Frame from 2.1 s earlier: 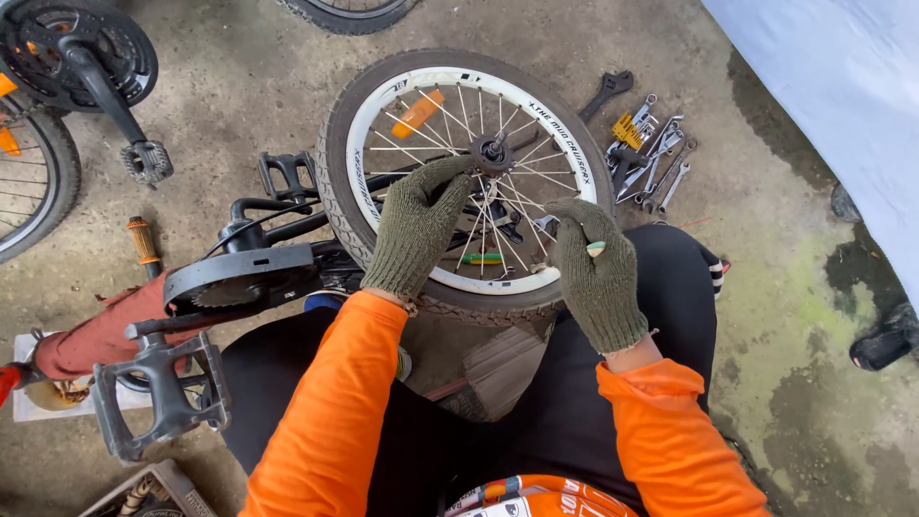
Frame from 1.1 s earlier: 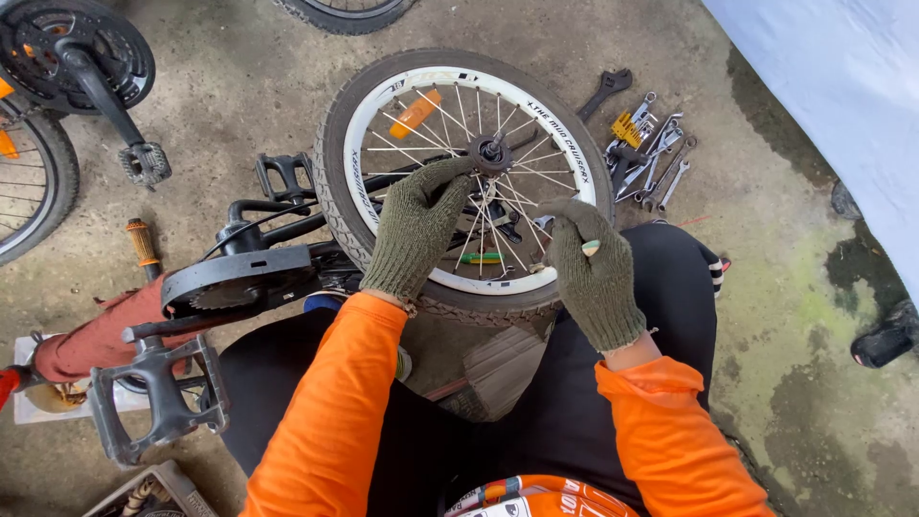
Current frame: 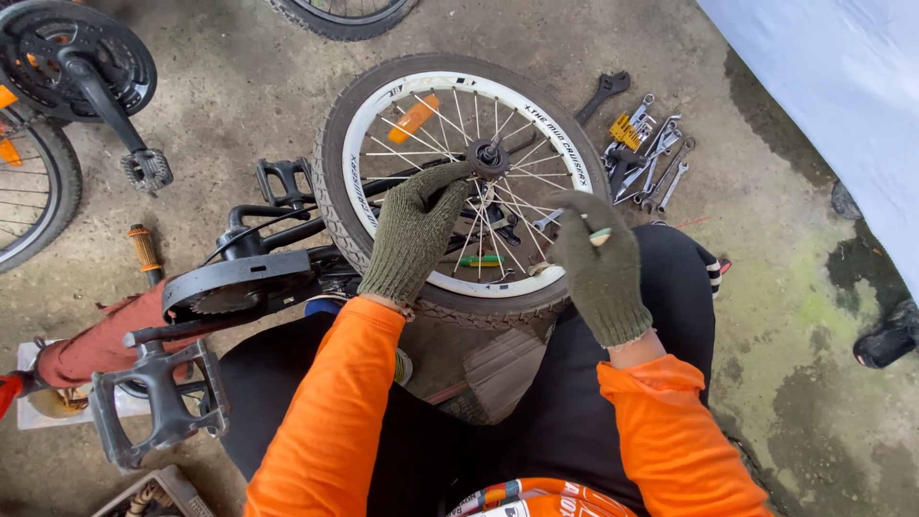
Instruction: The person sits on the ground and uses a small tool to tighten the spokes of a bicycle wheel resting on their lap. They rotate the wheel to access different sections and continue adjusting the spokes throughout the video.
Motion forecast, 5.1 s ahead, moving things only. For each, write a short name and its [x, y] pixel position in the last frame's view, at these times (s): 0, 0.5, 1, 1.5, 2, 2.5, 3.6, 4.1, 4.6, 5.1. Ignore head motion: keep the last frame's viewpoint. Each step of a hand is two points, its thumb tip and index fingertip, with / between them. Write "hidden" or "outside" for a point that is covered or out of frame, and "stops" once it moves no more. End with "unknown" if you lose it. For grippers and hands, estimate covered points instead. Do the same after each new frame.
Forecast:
right hand: [566, 215]/[550, 198] [565, 221]/[551, 208] [559, 225]/[543, 212] [568, 214]/[550, 199] [561, 209]/[544, 198] [568, 216]/[560, 200] [551, 210]/[545, 190] [564, 218]/[551, 196] [565, 233]/[572, 213] [574, 228]/[572, 211]

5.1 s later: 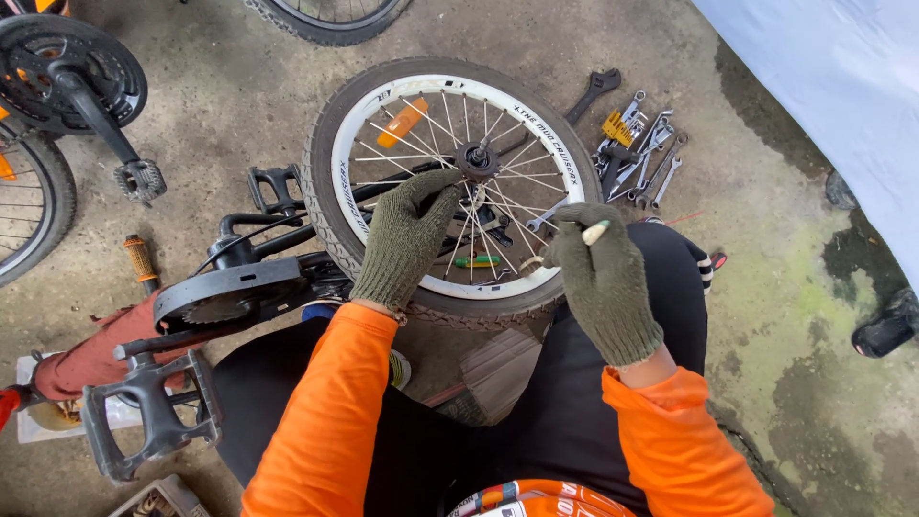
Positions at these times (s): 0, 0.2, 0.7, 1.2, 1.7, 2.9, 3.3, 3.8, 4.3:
white and green toothbrush: [567, 247] [556, 254] [573, 239] [564, 219] [537, 229] [572, 245] [545, 240] [560, 240] [564, 255]
right hand: [563, 228]/[560, 211] [541, 236]/[544, 218] [565, 226]/[562, 217] [564, 197]/[559, 196] [525, 219]/[517, 222] [566, 210]/[550, 205] [529, 233]/[514, 220] [545, 207]/[526, 204] [554, 223]/[537, 215]

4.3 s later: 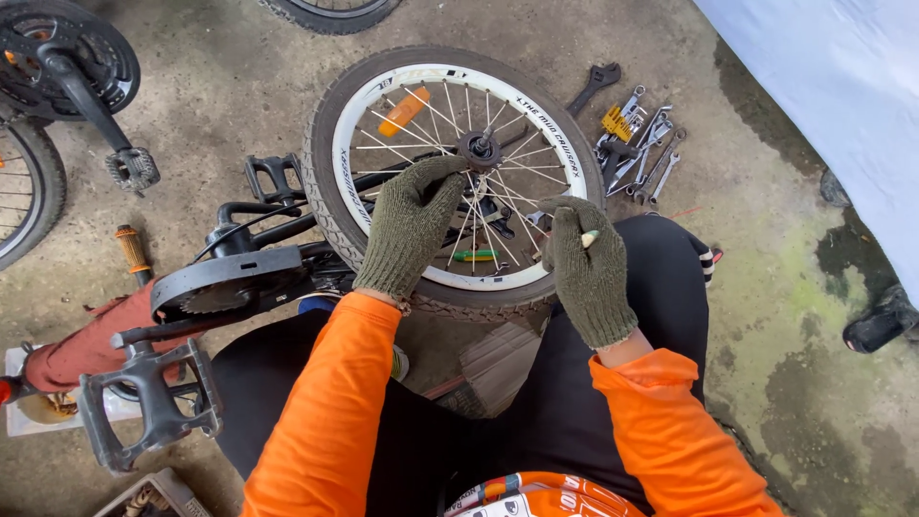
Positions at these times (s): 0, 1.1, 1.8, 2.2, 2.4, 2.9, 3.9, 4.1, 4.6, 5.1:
white and green toothbrush: [569, 247] [570, 277] [522, 233] [590, 239] [570, 219] [536, 236] [540, 240] [611, 198] [617, 116] [600, 122]
left hand: [467, 177]/[468, 158] [467, 177]/[467, 156] [466, 177]/[465, 157] [470, 173]/[464, 148] [487, 186]/[481, 154] [481, 180]/[468, 155] [471, 171]/[463, 158] [483, 186]/[481, 170] [510, 222]/[515, 214] [510, 243]/[510, 242]
right hand: [559, 214]/[542, 207] [564, 259]/[548, 240] [516, 216]/[499, 205] [626, 215]/[601, 190] [621, 198]/[594, 171] [574, 223]/[541, 212] [568, 231]/[551, 218] [670, 167]/[612, 173] [660, 70]/[636, 65] [634, 71]/[606, 69]

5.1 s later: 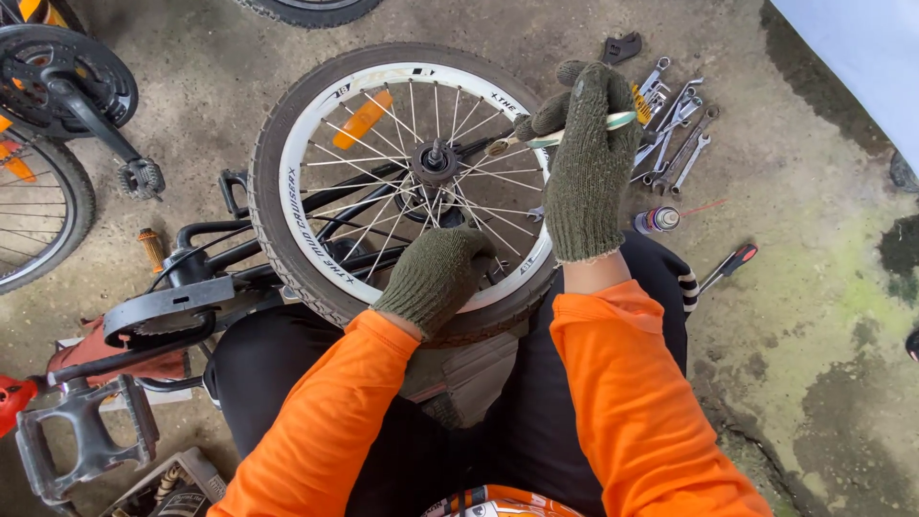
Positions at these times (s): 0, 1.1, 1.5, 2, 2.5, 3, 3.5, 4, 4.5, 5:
white and green toothbrush: [561, 135] [554, 141] [548, 147] [542, 146] [539, 147] [541, 149] stops
left hand: [484, 260]/[487, 256] [489, 264]/[491, 243] [490, 260]/[500, 226] [488, 265]/[502, 234] [483, 269]/[500, 240] [485, 260]/[500, 238] [486, 270]/[502, 247] [487, 269]/[499, 248] [487, 269]/[495, 247] [473, 275]/[509, 255]
right hand: [595, 75]/[566, 72] [571, 86]/[550, 79] [564, 92]/[542, 85] [559, 90]/[537, 84] [551, 93]/[530, 85] [557, 96]/[535, 88] [552, 96]/[531, 88] [553, 97]/[534, 90] [546, 100]/[527, 95] [548, 102]/[527, 96]

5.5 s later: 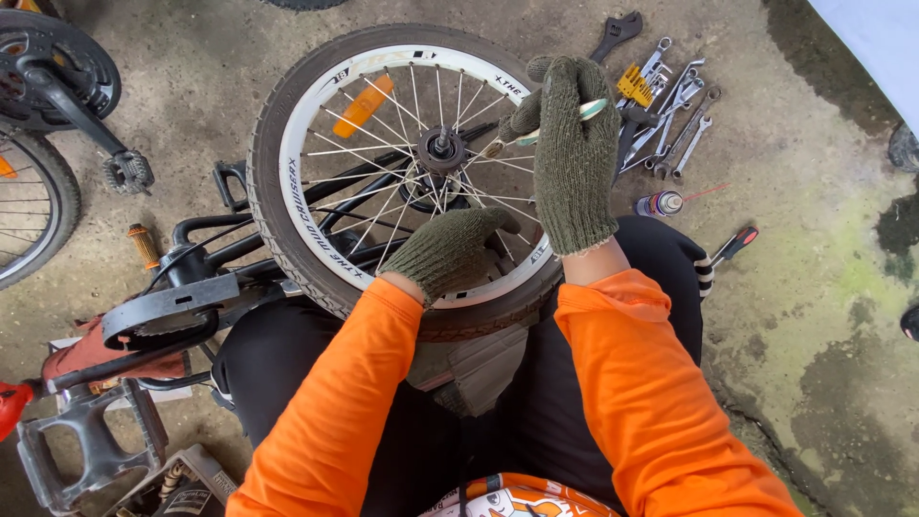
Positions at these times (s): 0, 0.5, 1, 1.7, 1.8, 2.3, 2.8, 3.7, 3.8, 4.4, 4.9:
white and green toothbrush: [546, 129] [544, 130] [544, 129] [543, 128] [544, 129] [544, 129] [542, 130] [542, 131] [542, 131] [543, 133] [495, 129]
left hand: [481, 257]/[515, 235] [497, 265]/[514, 227] [494, 253]/[510, 223] [494, 259]/[510, 225] [496, 260]/[511, 222] [497, 253]/[511, 219] [498, 246]/[507, 218] [497, 251]/[508, 224] [495, 256]/[515, 226] [498, 263]/[514, 234] [473, 227]/[490, 196]
right hand: [557, 69]/[534, 64] [555, 72]/[533, 65] [556, 68]/[533, 64] [555, 67]/[531, 63] [553, 69]/[530, 64] [555, 69]/[531, 66] [550, 70]/[527, 67] [552, 69]/[528, 67] [552, 71]/[529, 68] [556, 74]/[535, 80] [491, 112]/[488, 117]

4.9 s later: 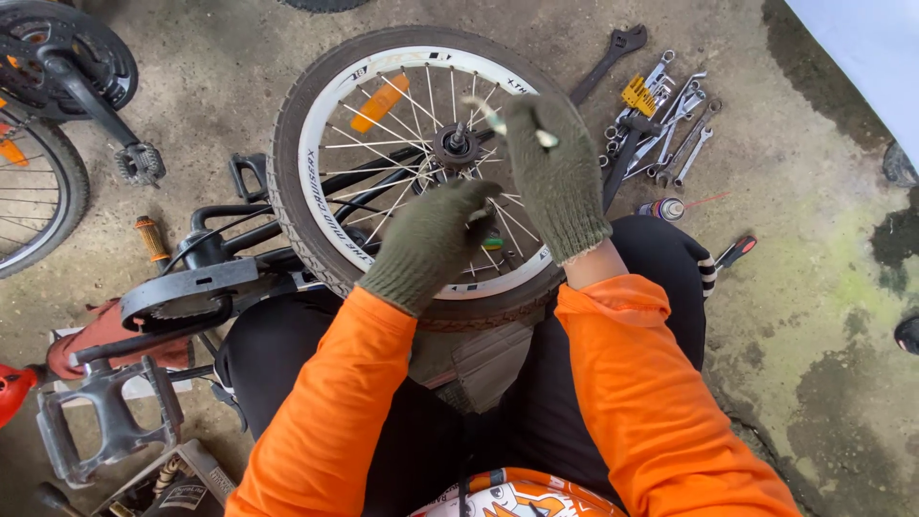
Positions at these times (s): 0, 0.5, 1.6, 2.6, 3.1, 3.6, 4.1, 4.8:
white and green toothbrush: [510, 125] [466, 173] [474, 185] [462, 175] [455, 176] [463, 178] [464, 189] [501, 188]
left hand: [481, 222]/[498, 192] [436, 194]/[431, 139] [441, 186]/[436, 134] [446, 194]/[438, 135] [444, 195]/[438, 137] [446, 192]/[439, 133] [432, 189]/[432, 135] [443, 184]/[438, 125]
right hand: [507, 108]/[503, 114] [471, 197]/[476, 179] [485, 234]/[479, 190] [470, 231]/[479, 189] [469, 234]/[475, 173] [477, 235]/[489, 201] [475, 243]/[492, 219] [512, 234]/[508, 189]

